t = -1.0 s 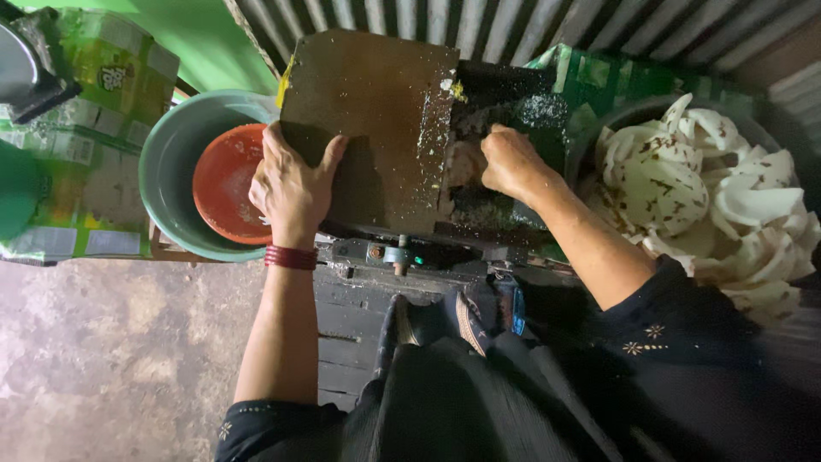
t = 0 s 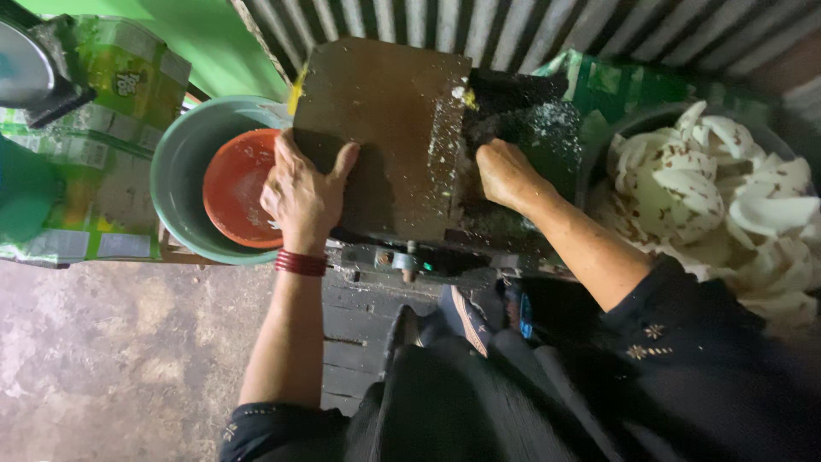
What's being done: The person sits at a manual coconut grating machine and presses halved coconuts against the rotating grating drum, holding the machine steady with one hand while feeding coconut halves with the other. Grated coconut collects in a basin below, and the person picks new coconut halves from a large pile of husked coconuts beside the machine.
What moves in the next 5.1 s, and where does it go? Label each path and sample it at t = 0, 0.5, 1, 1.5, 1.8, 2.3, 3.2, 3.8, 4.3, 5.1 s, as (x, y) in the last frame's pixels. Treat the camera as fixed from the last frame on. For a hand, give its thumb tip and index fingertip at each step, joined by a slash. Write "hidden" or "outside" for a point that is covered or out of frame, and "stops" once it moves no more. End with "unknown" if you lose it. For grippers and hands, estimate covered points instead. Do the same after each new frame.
curved white coconut piece with brown specks: (690, 184) (690, 184) (690, 184) (690, 184) (690, 184) (692, 195) (479, 158) stops
right hand: (492, 172)/(492, 173) (496, 183)/(495, 182) (497, 182)/(496, 186) (477, 177)/(478, 182) (605, 169)/(623, 145) (678, 232)/(714, 169) (501, 175)/(484, 134) (486, 178)/(490, 138) (488, 194)/(493, 170) (489, 190)/(487, 152)

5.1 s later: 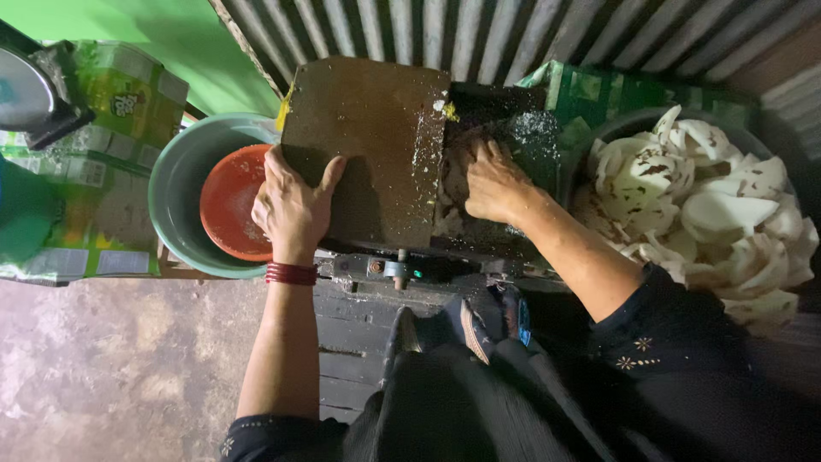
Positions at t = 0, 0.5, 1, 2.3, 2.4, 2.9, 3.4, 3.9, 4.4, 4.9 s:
right hand: (478, 198)/(475, 161) (462, 196)/(452, 151) (486, 188)/(485, 172) (478, 198)/(481, 196) (478, 199)/(481, 197) (485, 203)/(486, 178) (475, 203)/(481, 200) (476, 200)/(470, 179) (492, 200)/(491, 191) (484, 203)/(485, 199)

